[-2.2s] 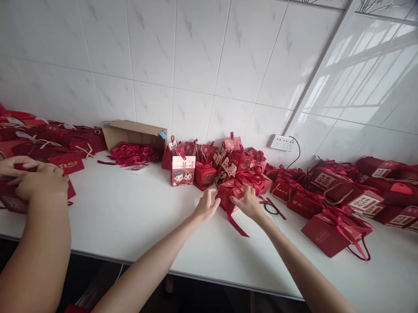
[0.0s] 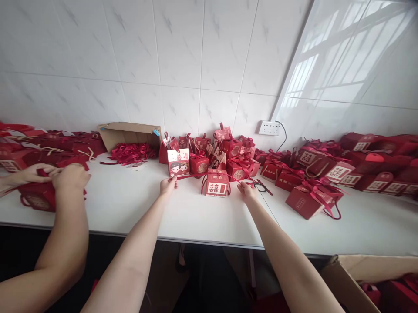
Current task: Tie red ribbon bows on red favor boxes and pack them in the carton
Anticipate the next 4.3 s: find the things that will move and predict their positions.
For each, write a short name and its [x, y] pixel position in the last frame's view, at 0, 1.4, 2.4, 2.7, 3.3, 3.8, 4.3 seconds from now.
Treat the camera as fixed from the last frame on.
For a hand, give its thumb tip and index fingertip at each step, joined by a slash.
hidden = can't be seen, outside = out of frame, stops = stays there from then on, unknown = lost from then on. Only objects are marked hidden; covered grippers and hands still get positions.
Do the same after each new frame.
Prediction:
red favor box with cord handles: [216, 183] [216, 183] [216, 183] [210, 200] [203, 208] stops
red satin ribbon: [212, 174] [213, 166] [207, 191] [210, 192] [205, 191] stops
left hand: [177, 176]/[178, 180] [180, 148]/[178, 153] [182, 120]/[187, 131] [213, 190]/[205, 190] [202, 189]/[204, 191] stops
right hand: [242, 178]/[240, 180] [247, 156]/[247, 160] [230, 133]/[230, 143] [213, 181]/[209, 183] [209, 191]/[208, 193] [209, 189]/[209, 194] [209, 193]/[210, 193]

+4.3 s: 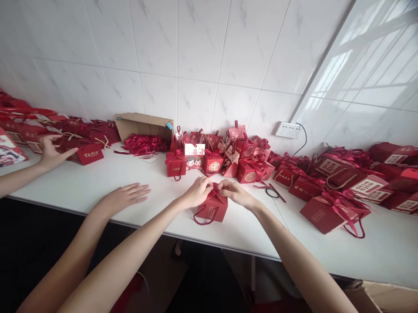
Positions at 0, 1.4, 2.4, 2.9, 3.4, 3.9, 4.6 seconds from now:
red favor box with cord handles: [212, 207] [215, 202] [211, 201] [199, 198] [198, 196] [191, 186] [211, 207]
red satin ribbon: [215, 190] [231, 182] [225, 168] [224, 179] [230, 178] [223, 175] [233, 178]
left hand: [211, 187]/[210, 190] [215, 180]/[212, 181] [206, 132]/[201, 140] [189, 136]/[187, 144] [192, 179]/[184, 182] [179, 137]/[180, 137] [196, 120]/[197, 123]
right hand: [219, 192]/[219, 192] [258, 155]/[254, 155] [232, 146]/[235, 135] [244, 149]/[250, 159] [295, 159]/[295, 163] [272, 177]/[270, 175] [245, 154]/[242, 152]

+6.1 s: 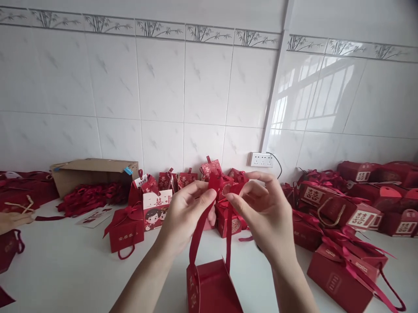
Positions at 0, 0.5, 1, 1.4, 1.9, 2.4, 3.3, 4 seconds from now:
red favor box with cord handles: [212, 291] [212, 278] [216, 282] [215, 284] [207, 286] [198, 289] [209, 290] [215, 291]
red satin ribbon: [206, 211] [204, 211] [232, 204] [219, 209] [211, 209] [211, 215] [216, 202] [222, 202]
left hand: [215, 188]/[214, 193] [211, 185]/[207, 193] [235, 215]/[233, 206] [221, 198]/[225, 201] [215, 189]/[216, 194] [216, 209]/[226, 208] [212, 193]/[215, 196] [223, 198]/[223, 213]
right hand: [231, 193]/[245, 179] [236, 189]/[249, 187] [226, 203]/[238, 211] [245, 192]/[243, 191] [223, 228]/[220, 230] [214, 223]/[213, 215] [221, 199]/[224, 181] [226, 189]/[231, 176]

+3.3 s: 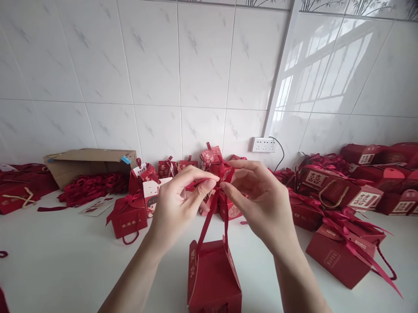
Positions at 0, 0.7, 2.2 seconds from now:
red favor box with cord handles: [214, 280] [219, 280] [216, 264]
red satin ribbon: [218, 190] [224, 189] [227, 246]
left hand: [214, 180]/[217, 183] [226, 185]/[226, 200] [165, 230]/[162, 235]
right hand: [223, 186]/[226, 167] [229, 175]/[234, 161] [320, 287]/[319, 273]

